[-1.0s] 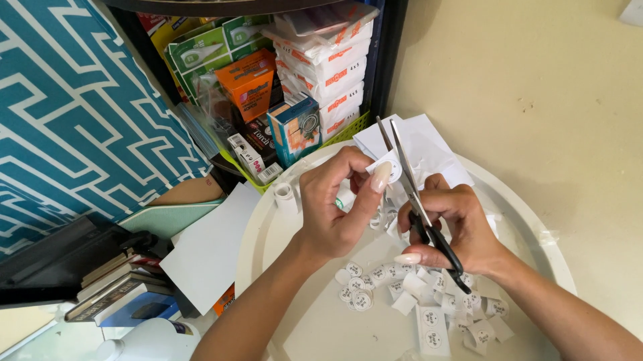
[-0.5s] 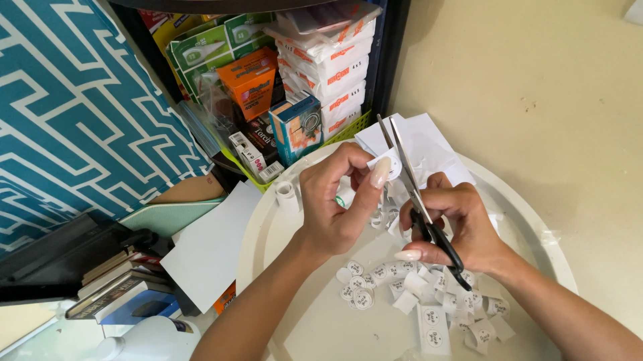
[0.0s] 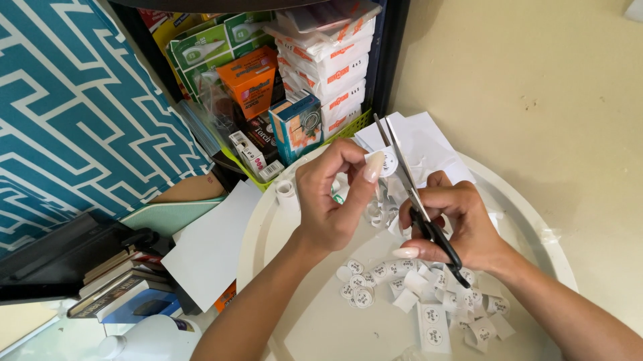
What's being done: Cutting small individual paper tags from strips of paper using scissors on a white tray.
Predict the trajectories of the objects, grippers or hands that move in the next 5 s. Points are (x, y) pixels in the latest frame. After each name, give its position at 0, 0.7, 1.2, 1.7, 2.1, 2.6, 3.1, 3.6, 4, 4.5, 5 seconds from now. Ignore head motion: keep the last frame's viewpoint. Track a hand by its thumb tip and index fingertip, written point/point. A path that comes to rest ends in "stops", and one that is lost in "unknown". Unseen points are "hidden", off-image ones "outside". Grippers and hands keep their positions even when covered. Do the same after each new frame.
left hand: (376, 166)/(370, 179) (370, 165)/(367, 179) (361, 159)/(363, 172) (383, 165)/(379, 178) (390, 170)/(383, 182) (387, 168)/(383, 180) (384, 166)/(381, 178) (382, 166)/(381, 179) (378, 166)/(377, 179) (376, 163)/(373, 177) (372, 159)/(372, 172)

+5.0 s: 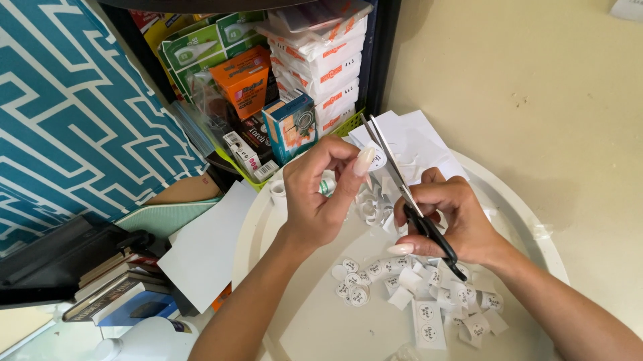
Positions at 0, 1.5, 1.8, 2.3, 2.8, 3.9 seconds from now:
small white printed paper tag: (373, 157) (369, 149) (369, 150) (365, 149) (362, 149) (356, 148)
left hand: (361, 158)/(362, 171) (361, 156)/(363, 169) (359, 159)/(362, 172) (355, 155)/(357, 170) (349, 155)/(352, 168) (342, 151)/(348, 165)

